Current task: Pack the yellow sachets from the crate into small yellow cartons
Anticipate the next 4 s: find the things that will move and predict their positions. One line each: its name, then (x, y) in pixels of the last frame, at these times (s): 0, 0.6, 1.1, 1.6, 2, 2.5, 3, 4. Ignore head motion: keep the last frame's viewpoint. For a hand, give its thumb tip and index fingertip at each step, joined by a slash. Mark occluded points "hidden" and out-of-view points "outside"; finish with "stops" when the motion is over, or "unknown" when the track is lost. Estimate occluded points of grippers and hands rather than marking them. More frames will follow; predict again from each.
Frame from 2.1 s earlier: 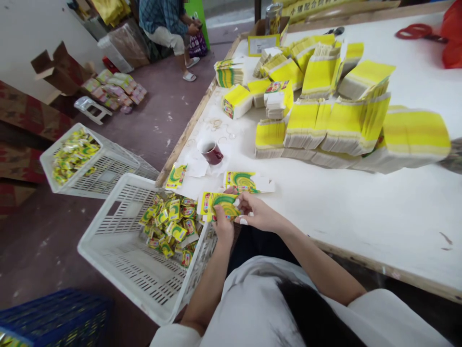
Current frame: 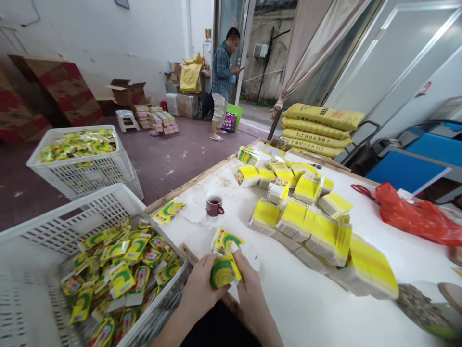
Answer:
small yellow carton: (229, 242) (229, 242) (229, 242) (231, 246) (233, 246) (220, 261) (214, 269) (237, 280)
left hand: (224, 284)/(222, 260) (223, 282)/(217, 260) (198, 254)/(200, 255) (215, 262)/(214, 262) (226, 267)/(225, 268) (220, 257)/(227, 252) (213, 258)/(218, 254) (245, 305)/(239, 265)
right hand: (231, 277)/(225, 253) (225, 281)/(232, 249) (241, 262)/(243, 255) (242, 263)/(243, 253) (244, 262)/(247, 256) (230, 277)/(236, 274) (215, 290)/(221, 270) (239, 269)/(239, 251)

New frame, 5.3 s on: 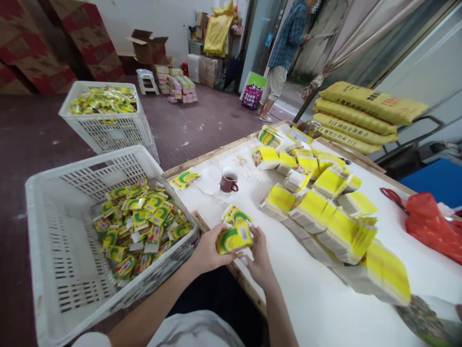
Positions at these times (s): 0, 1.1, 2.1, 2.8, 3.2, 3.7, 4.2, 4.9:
small yellow carton: (238, 216) (238, 222) (227, 235) (246, 238) (246, 248) (244, 247) (239, 248) hidden
left hand: (236, 253)/(232, 229) (233, 229)/(223, 218) (222, 226)/(233, 230) (238, 243)/(232, 216) (245, 266)/(245, 233) (240, 263)/(243, 234) (238, 262)/(239, 240) (200, 219)/(205, 224)
right hand: (241, 247)/(250, 226) (249, 238)/(249, 231) (229, 254)/(235, 246) (262, 243)/(253, 242) (250, 243)/(260, 225) (241, 254)/(238, 232) (247, 257)/(236, 246) (252, 234)/(254, 231)

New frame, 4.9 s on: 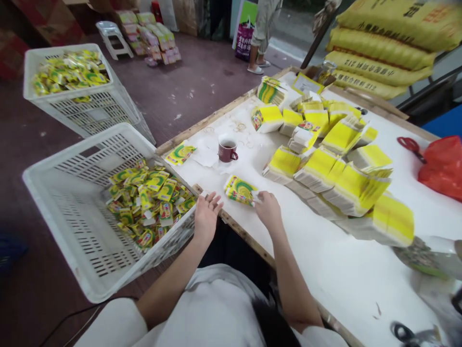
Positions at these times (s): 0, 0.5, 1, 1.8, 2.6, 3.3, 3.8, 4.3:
small yellow carton: (243, 191) (241, 190) (226, 205) (244, 215) (237, 213) hidden hidden hidden
small yellow carton: hidden hidden (240, 190) (240, 190) (240, 190) (240, 190) (243, 190) (223, 207)
left hand: (200, 192)/(206, 196) (229, 200)/(225, 201) (228, 202)/(230, 195) (251, 229)/(249, 201) (242, 224)/(241, 203) (193, 192)/(203, 192) (226, 200)/(225, 201) (232, 206)/(227, 197)
right hand: (255, 200)/(257, 197) (246, 205)/(252, 202) (237, 215)/(241, 209) (258, 209)/(261, 193) (249, 218)/(243, 203) (252, 201)/(255, 195) (249, 203)/(255, 199) (232, 222)/(238, 211)

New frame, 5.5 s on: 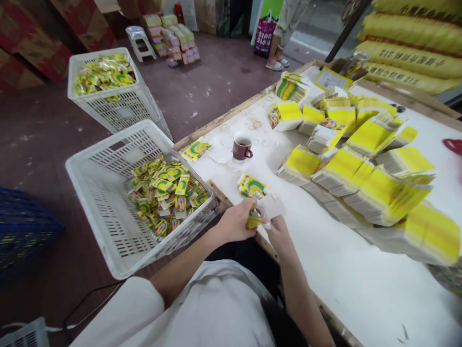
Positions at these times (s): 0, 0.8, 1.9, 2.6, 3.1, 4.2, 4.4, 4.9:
small yellow carton: (258, 214) (253, 207) hidden hidden hidden hidden hidden hidden
small yellow carton: (253, 187) (253, 187) (235, 202) (253, 196) (259, 213) (251, 211) (254, 211) hidden
left hand: (255, 228)/(260, 204) (253, 220)/(252, 199) (234, 194)/(241, 195) (245, 202)/(243, 185) (257, 227)/(256, 199) (251, 224)/(251, 205) (251, 223)/(253, 203) (201, 189)/(209, 187)
right hand: (257, 213)/(258, 194) (256, 217)/(257, 204) (243, 218)/(250, 212) (270, 207)/(267, 206) (264, 207)/(268, 194) (262, 220)/(250, 210) (258, 220)/(253, 212) (260, 199)/(263, 195)

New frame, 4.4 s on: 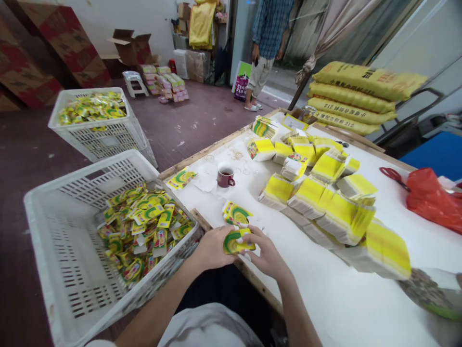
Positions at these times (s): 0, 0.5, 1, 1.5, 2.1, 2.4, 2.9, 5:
small yellow carton: (238, 214) (238, 216) (230, 220) (228, 234) (239, 236) (245, 249) (236, 241) hidden
small yellow carton: hidden hidden hidden (238, 213) (238, 213) (238, 213) (238, 213) (233, 240)
left hand: (238, 254)/(238, 232) (186, 221)/(194, 217) (220, 225)/(222, 221) unknown
right hand: (243, 251)/(238, 242) (246, 228)/(249, 222) (241, 236)/(245, 232) (231, 241)/(236, 239) (248, 241)/(254, 226) (245, 236)/(243, 223) (241, 249)/(234, 227) (240, 239)/(243, 240)

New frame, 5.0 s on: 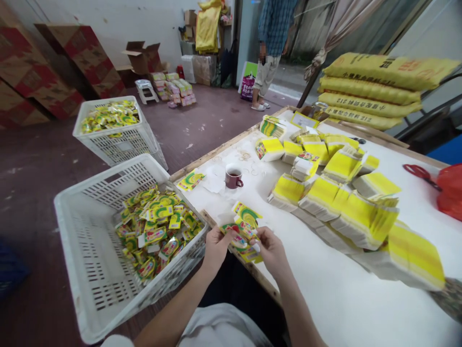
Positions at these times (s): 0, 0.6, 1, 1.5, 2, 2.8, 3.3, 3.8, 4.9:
small yellow carton: (241, 241) (247, 239) (248, 246) (241, 241) (219, 233) hidden hidden hidden hidden
small yellow carton: (248, 215) (248, 215) (248, 215) (248, 215) (248, 215) (237, 225) (236, 229) (243, 241) (244, 241)
left hand: (236, 231)/(235, 226) (251, 257)/(245, 227) (251, 260)/(248, 237) (242, 255)/(241, 234) (229, 234)/(222, 221) (226, 230)/(231, 223) (234, 232)/(234, 223) (248, 269)/(245, 231) (244, 255)/(243, 232)
right hand: (249, 240)/(252, 241) (258, 240)/(271, 219) (247, 243)/(246, 223) (251, 250)/(240, 237) (250, 237)/(254, 220) (248, 241)/(252, 236) (243, 244)/(245, 239) (255, 247)/(246, 251) (255, 249)/(246, 234)

